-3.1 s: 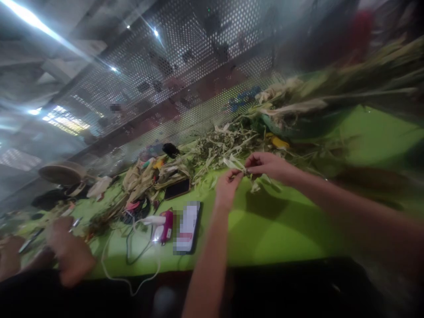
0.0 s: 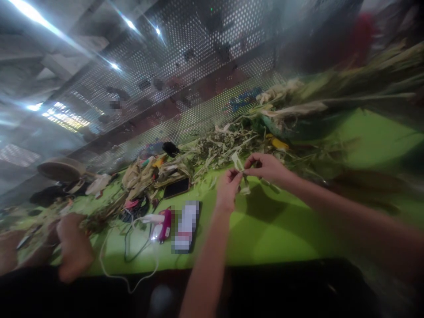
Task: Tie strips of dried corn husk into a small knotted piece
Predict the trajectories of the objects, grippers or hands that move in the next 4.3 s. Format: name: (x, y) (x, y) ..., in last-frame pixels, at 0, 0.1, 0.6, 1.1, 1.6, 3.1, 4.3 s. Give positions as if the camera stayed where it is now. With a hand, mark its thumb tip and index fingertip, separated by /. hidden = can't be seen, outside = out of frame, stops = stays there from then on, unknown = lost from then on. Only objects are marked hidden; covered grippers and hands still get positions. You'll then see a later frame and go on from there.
left hand: (244, 172)/(241, 173) (246, 173)/(242, 172) (250, 177)/(249, 173) (252, 179)/(251, 178) (248, 174)/(245, 175) (239, 171)/(237, 172) (242, 172)/(241, 172)
right hand: (244, 172)/(246, 168) (243, 171)/(244, 167) (243, 168)/(250, 167) (244, 171)/(245, 170) (245, 164)/(247, 162) (245, 186)/(240, 188) (244, 170)/(243, 163)

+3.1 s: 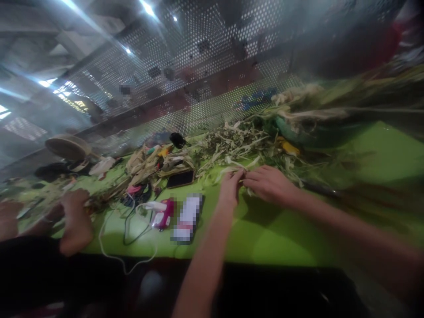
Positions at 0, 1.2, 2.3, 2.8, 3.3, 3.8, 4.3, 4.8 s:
small knotted piece of pale corn husk strips: (242, 171) (247, 169) (247, 169) (248, 169) (247, 179) (251, 177) (251, 176) (251, 172)
left hand: (247, 170)/(244, 170) (250, 171)/(248, 171) (249, 170)/(250, 169) (251, 175)/(252, 177) (254, 189)/(254, 188) (259, 186)/(259, 185) (257, 182)/(257, 177) (252, 173)/(250, 173)
right hand: (251, 186)/(245, 187) (252, 169)/(252, 163) (252, 170)/(255, 168) (251, 168)/(252, 169) (250, 182)/(247, 183) (251, 177)/(252, 175) (258, 172)/(253, 172) (259, 170)/(252, 168)

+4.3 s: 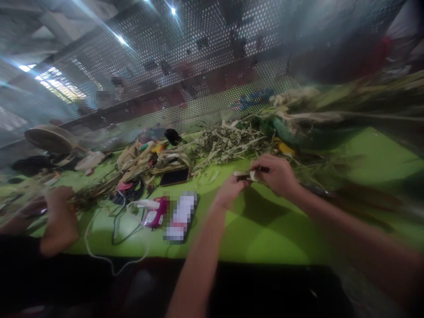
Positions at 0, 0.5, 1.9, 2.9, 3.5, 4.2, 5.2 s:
small knotted piece of pale corn husk strips: (248, 176) (248, 172) (244, 168) (247, 168) (244, 166) stops
left hand: (254, 182)/(253, 177) (249, 172)/(246, 172) (244, 171)/(241, 170) (248, 172)/(248, 169) (248, 169)/(246, 169) (248, 170)/(248, 173) (248, 169)/(245, 170)

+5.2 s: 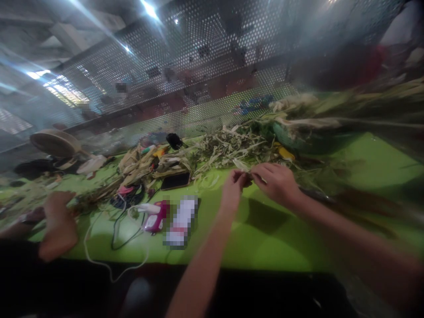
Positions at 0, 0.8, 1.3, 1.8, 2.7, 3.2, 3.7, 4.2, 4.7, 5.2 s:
small knotted piece of pale corn husk strips: (245, 170) (245, 169) (243, 169) (242, 169) (240, 170) (247, 173) (248, 171) (256, 177) (252, 176) (251, 173)
left hand: (249, 173)/(246, 175) (248, 173)/(245, 174) (244, 172)/(240, 173) (246, 173)/(242, 172) (237, 173)/(232, 167) (254, 179)/(249, 173) (250, 175)/(250, 175) (256, 181)/(258, 180) (257, 183)/(257, 188) (256, 180)/(255, 180)
right hand: (255, 175)/(252, 175) (254, 176)/(251, 176) (252, 175)/(247, 175) (252, 177)/(245, 177) (257, 169)/(257, 167) (251, 173)/(250, 162) (257, 172)/(255, 171) (258, 163)/(262, 165) (253, 173)/(254, 174) (257, 163)/(255, 160)

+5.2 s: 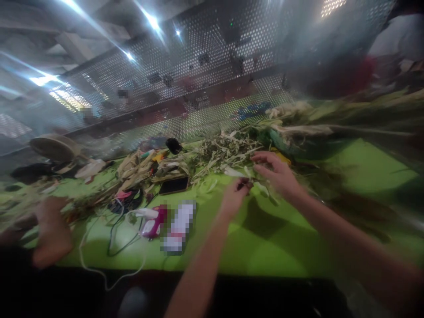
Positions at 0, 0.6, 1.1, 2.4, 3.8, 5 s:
left hand: (253, 185)/(253, 184) (242, 177)/(245, 182) (243, 177)/(245, 179) (242, 176)/(243, 178) (245, 179)/(241, 181) (240, 177)/(241, 177)
right hand: (254, 168)/(252, 165) (247, 181)/(248, 180) (248, 177)/(250, 178) (247, 185)/(249, 187) (248, 180)/(250, 177) (246, 177)/(247, 174)

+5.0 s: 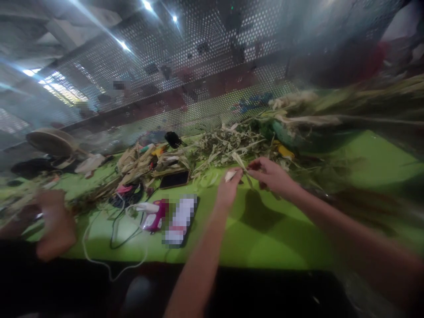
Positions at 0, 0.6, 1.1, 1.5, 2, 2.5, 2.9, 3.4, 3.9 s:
small knotted piece of pale corn husk strips: (243, 170) (242, 172) (243, 172) (244, 173) (244, 173) (249, 176) (252, 175) (237, 170) (239, 176)
left hand: (242, 171)/(243, 171) (242, 170)/(242, 170) (250, 179)/(246, 175) (247, 175)/(247, 180) (245, 175)/(244, 179) (253, 181)/(255, 181) (252, 176)/(252, 180) (240, 170)/(241, 173) (241, 176)/(240, 181)
right hand: (249, 171)/(249, 168) (247, 175)/(251, 178) (249, 173)/(254, 176) (251, 176)/(254, 179) (252, 172)/(254, 176) (251, 172)/(252, 173) (253, 167)/(253, 164) (246, 180)/(248, 185) (242, 192)/(235, 177)

